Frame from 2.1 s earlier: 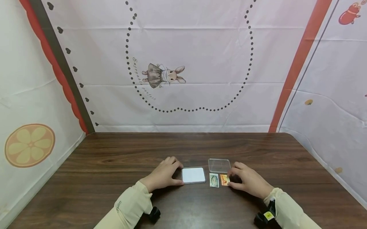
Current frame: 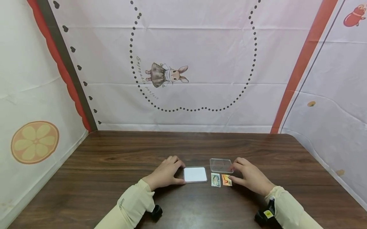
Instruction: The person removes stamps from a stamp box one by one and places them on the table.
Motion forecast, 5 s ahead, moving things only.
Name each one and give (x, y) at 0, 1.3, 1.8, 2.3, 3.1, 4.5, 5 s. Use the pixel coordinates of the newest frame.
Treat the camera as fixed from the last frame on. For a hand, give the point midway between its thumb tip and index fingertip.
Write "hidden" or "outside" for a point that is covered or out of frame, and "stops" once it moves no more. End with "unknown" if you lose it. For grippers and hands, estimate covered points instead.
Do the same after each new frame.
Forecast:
right hand: (227, 176) (226, 172) (226, 171) (225, 170) (225, 168) (222, 167) (222, 167)

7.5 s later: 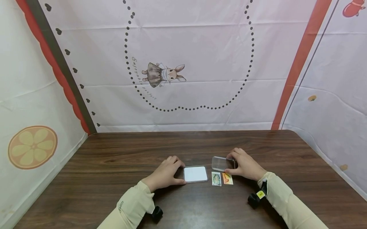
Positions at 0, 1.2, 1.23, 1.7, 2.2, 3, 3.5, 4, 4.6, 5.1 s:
clear plastic box lid: (223, 164) (222, 165) (222, 165) (221, 166) (219, 167) (216, 168) (215, 170) (213, 170) stops
right hand: (223, 167) (222, 168) (222, 168) (221, 169) (220, 171) (216, 172) (216, 173) (214, 174) stops

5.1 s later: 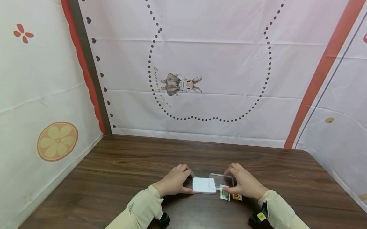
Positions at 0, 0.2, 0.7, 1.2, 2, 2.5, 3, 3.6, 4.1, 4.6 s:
clear plastic box lid: (221, 182) (220, 182) (219, 182) (217, 182) (212, 183) (211, 183) (209, 184) (207, 184) stops
right hand: (221, 185) (221, 185) (220, 185) (217, 185) (212, 186) (211, 185) (209, 186) (207, 186) stops

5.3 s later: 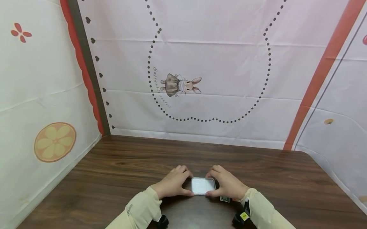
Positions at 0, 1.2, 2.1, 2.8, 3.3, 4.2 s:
right hand: (203, 188) (203, 188) (203, 188) (203, 186) (206, 185) (212, 179)

